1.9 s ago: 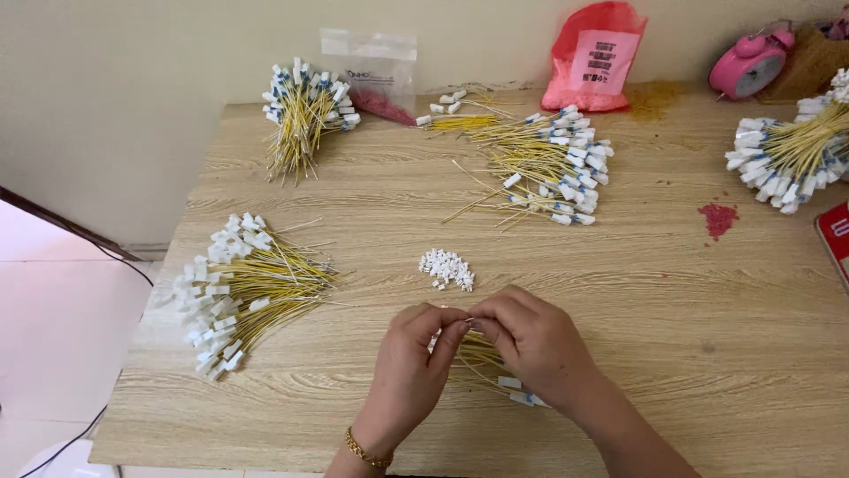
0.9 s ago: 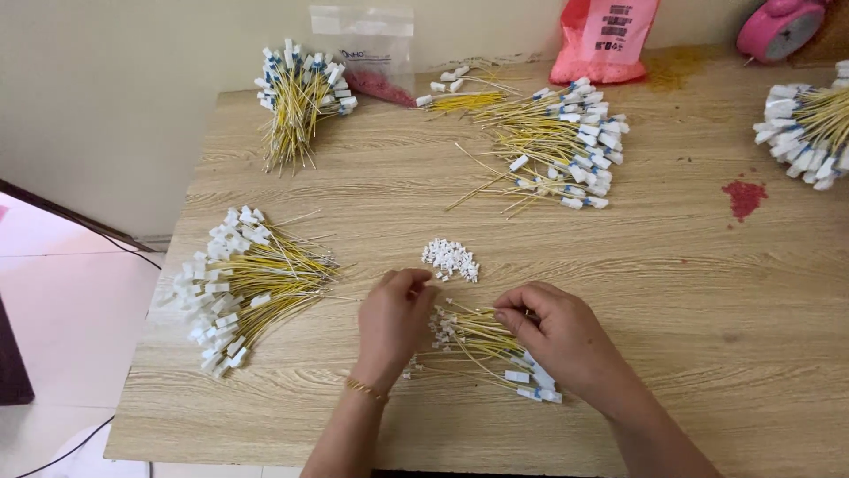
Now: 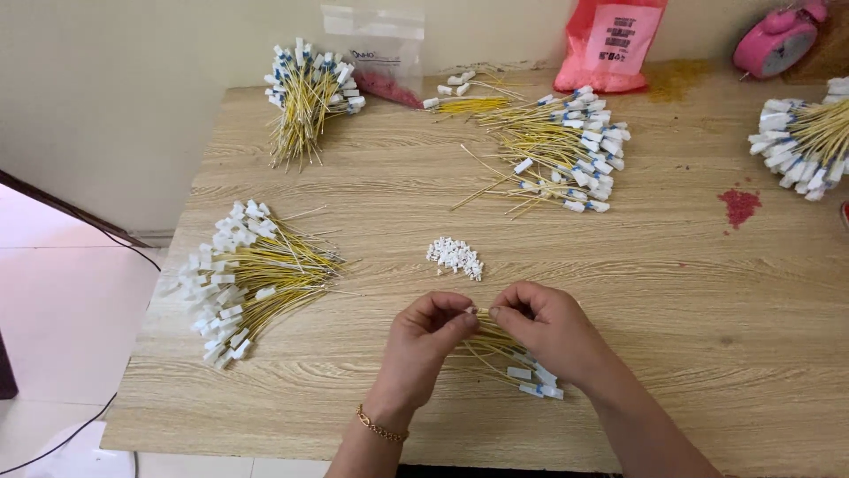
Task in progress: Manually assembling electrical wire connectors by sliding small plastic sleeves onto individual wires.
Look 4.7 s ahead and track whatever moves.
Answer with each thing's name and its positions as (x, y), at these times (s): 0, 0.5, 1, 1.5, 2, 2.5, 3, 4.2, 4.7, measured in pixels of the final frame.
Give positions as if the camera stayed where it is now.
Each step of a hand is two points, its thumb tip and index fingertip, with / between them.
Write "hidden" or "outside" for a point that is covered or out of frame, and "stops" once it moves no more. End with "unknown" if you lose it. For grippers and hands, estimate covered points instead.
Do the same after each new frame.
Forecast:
yellow wire with white and blue plug: (492, 187) (492, 187) (492, 187) (492, 187) (492, 187) (492, 187) (497, 179) (507, 295) (501, 311)
left hand: (468, 316)/(468, 307) (466, 315)/(470, 301) (466, 317)/(471, 305) (468, 319)/(473, 306) (470, 321)/(474, 311) (475, 322)/(479, 314) (461, 318)/(457, 308) (440, 312)/(442, 311) (465, 323)/(468, 310)
right hand: (496, 313)/(495, 315) (497, 314)/(500, 317) (497, 317)/(500, 320) (497, 321)/(501, 322) (495, 324)/(502, 320) (491, 325)/(497, 325) (530, 182)/(528, 177) (567, 289)/(553, 277) (476, 311)/(477, 305)

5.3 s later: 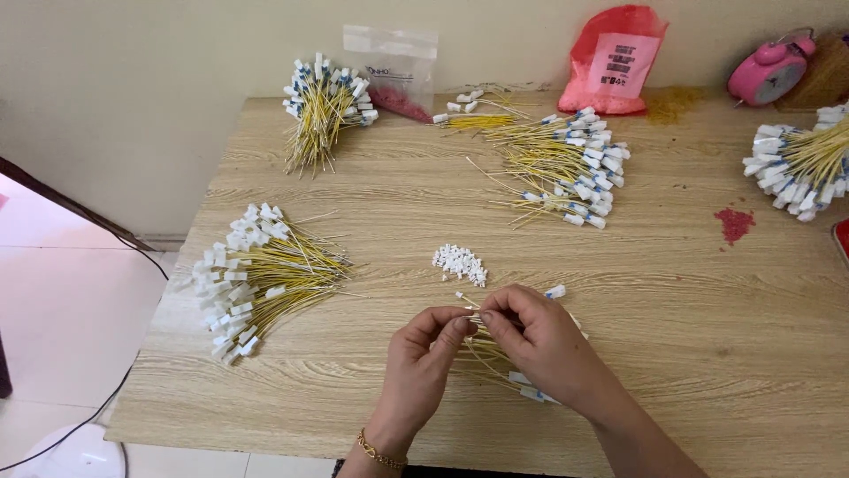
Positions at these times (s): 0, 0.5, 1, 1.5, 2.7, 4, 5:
yellow wire with white and blue plug: (512, 320) (507, 332) (525, 310) (528, 308) (514, 317) (511, 321) hidden
small white plastic sleeve: hidden hidden hidden (442, 282) (468, 313) (479, 322) hidden
left hand: (462, 325)/(471, 316) (458, 327)/(460, 328) (445, 278)/(434, 271) (439, 290)/(438, 287) (457, 315)/(466, 306) (467, 325)/(476, 317) (463, 319)/(459, 306)
right hand: (485, 318)/(487, 318) (481, 331)/(480, 332) (498, 314)/(499, 317) (501, 308)/(500, 312) (491, 316)/(490, 321) (486, 326)/(491, 326) (571, 231)/(577, 221)

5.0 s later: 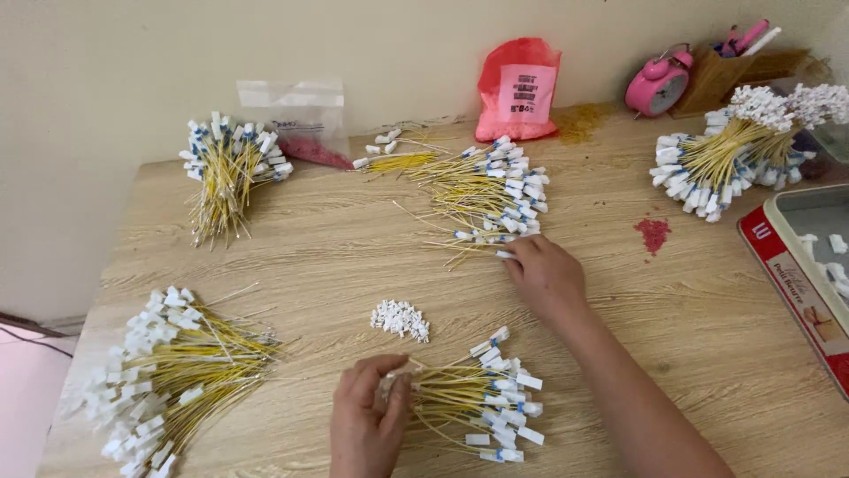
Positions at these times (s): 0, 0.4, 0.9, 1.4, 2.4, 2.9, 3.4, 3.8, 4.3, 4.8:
yellow wire with white and blue plug: (478, 252) (441, 393) (424, 403) (427, 403) (466, 377) (467, 372) (450, 397) (446, 405) (448, 400) hidden
small white plastic sleeve: hidden hidden hidden hidden hidden (387, 337) (413, 379) (414, 383) (419, 388) hidden
left hand: (407, 378)/(402, 364) (442, 372)/(435, 347) (398, 386)/(399, 385) (408, 394)/(418, 379) (397, 345)/(385, 342) (388, 347)/(383, 343) (406, 387)/(407, 375) (406, 392)/(409, 378) (412, 395)/(414, 386) (406, 384)/(402, 372)
right hand: (507, 262)/(511, 250) (481, 368)/(477, 357) (468, 369)/(469, 344) (426, 386)/(425, 383) (451, 371)/(452, 374) (448, 366)/(451, 370) (434, 387)/(438, 388) (428, 396)/(435, 393) (427, 395)/(433, 391) (525, 261)/(538, 248)

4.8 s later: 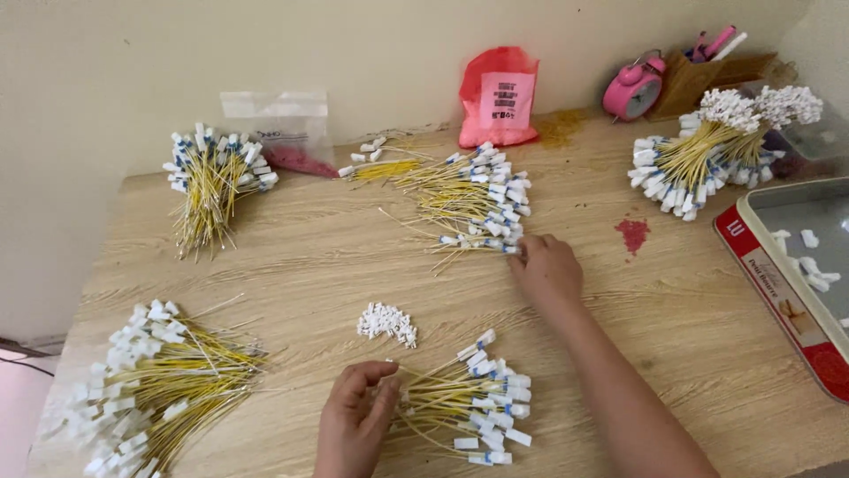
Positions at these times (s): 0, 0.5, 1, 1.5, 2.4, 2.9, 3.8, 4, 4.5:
yellow wire with white and blue plug: (483, 248) (463, 337) (440, 385) (436, 394) (466, 374) (468, 369) (445, 391) stops
left hand: (394, 383)/(390, 371) (426, 363)/(409, 327) (384, 395)/(385, 394) (403, 393)/(411, 382) (386, 359)/(380, 352) (402, 344)/(392, 346) (401, 387)/(405, 373) stops
right hand: (510, 259)/(523, 245) (487, 335)/(484, 306) (506, 359)/(500, 319) (426, 384)/(428, 379) (450, 373)/(450, 372) (453, 370)/(454, 371) (433, 382)/(438, 386) stops

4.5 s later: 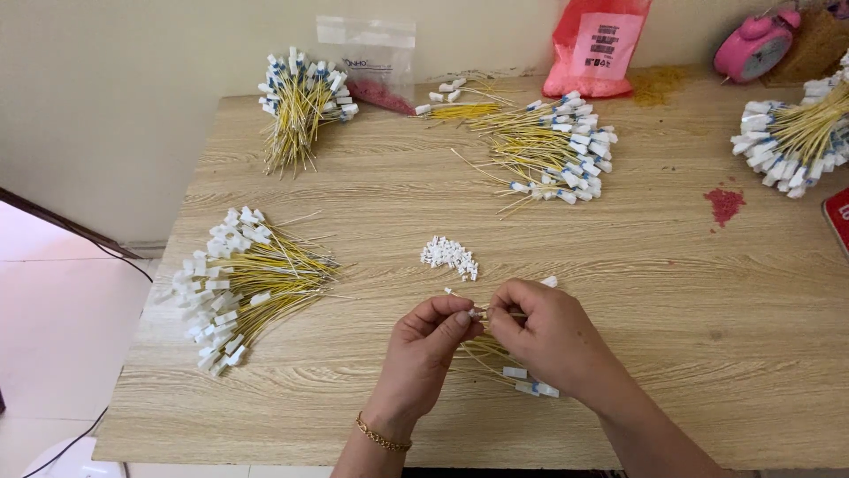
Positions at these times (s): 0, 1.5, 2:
left hand: (461, 317)/(467, 305) (454, 321)/(452, 312) (443, 291)/(431, 263)
right hand: (494, 314)/(497, 319) (527, 195)/(530, 189) (498, 203)/(506, 198)

